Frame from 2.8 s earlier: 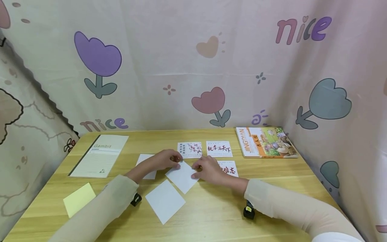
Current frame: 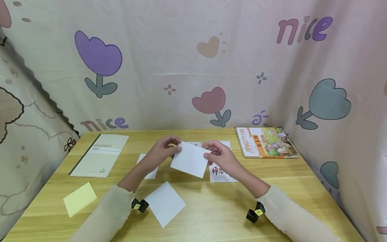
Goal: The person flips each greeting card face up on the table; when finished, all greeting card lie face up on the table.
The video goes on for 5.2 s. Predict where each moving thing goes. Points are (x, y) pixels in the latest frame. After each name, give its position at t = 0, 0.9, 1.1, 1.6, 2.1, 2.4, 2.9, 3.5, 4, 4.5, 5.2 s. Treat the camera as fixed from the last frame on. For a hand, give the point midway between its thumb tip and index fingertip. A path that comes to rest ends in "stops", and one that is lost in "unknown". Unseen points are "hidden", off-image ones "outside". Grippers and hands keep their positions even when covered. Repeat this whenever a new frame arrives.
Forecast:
sunflower greeting card: (190, 160) (198, 150) (200, 154) (198, 164) (200, 158) (202, 153) (200, 167) (191, 171) stops
left hand: (177, 147) (195, 163) (194, 161) (186, 150) (186, 147) (186, 148) (186, 158) (175, 163) (175, 165) (170, 164) (135, 169)
right hand: (199, 153) (205, 150) (206, 148) (204, 150) (207, 148) (211, 144) (203, 155) (195, 163) (195, 165) (192, 165) (160, 166)

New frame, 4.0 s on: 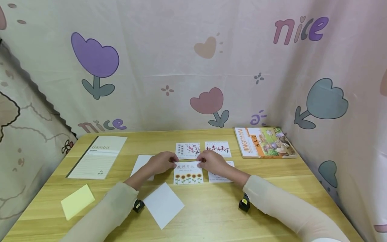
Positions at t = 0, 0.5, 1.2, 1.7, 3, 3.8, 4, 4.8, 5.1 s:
pink carnation greeting card: (143, 166) (143, 166) (143, 166) (144, 167) (145, 167) (157, 163) (165, 166) (183, 164) (188, 155)
left hand: (173, 166) (169, 165) (133, 171) (131, 159) (134, 159) (147, 148) (158, 150) (179, 152) (183, 155)
right hand: (193, 166) (190, 166) (158, 167) (150, 159) (151, 158) (165, 151) (173, 154) (189, 155) (194, 148)

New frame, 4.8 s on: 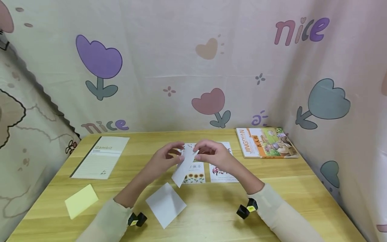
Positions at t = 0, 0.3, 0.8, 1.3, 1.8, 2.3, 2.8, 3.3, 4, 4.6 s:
pink carnation greeting card: (184, 165) (189, 156) (192, 148) (188, 158) (189, 140) (179, 152) (184, 179) (186, 161) (162, 150) (163, 150)
left hand: (180, 152) (184, 156) (180, 157) (173, 149) (171, 144) (165, 140) (181, 164) (168, 154) (146, 141) (147, 142)
right hand: (190, 156) (195, 149) (199, 142) (197, 145) (200, 140) (186, 172) (187, 158) (191, 148) (168, 142) (168, 141)

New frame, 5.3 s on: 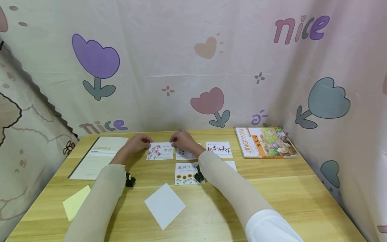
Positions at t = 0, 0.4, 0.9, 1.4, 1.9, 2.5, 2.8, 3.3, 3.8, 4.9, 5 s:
pink carnation greeting card: (165, 206) (165, 206) (165, 206) (165, 206) (165, 206) (163, 205) (163, 204) (166, 194) (179, 174) (193, 153) (194, 152)
left hand: (146, 144) (145, 143) (144, 158) (144, 193) (143, 200) (145, 198) (146, 199) (150, 185) (165, 160) (185, 156) (186, 157)
right hand: (165, 144) (165, 141) (160, 160) (157, 191) (159, 191) (161, 191) (160, 190) (162, 182) (180, 161) (202, 151) (204, 148)

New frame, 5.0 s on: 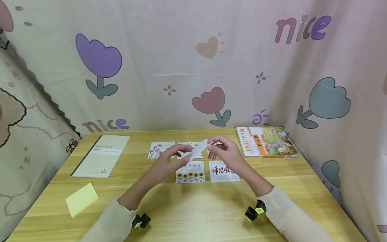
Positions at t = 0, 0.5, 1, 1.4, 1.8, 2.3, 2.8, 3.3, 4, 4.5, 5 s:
pink carnation greeting card: (195, 151) (195, 148) (193, 153) (190, 157) (189, 176) (197, 157) (193, 154) (183, 162) (187, 167) (166, 172) (157, 171)
left hand: (187, 155) (184, 156) (176, 146) (174, 147) (181, 157) (175, 149) (178, 153) (173, 152) (170, 156) (148, 163) (141, 161)
right hand: (204, 147) (205, 144) (205, 144) (201, 147) (192, 159) (203, 149) (201, 149) (192, 159) (194, 155) (171, 163) (162, 163)

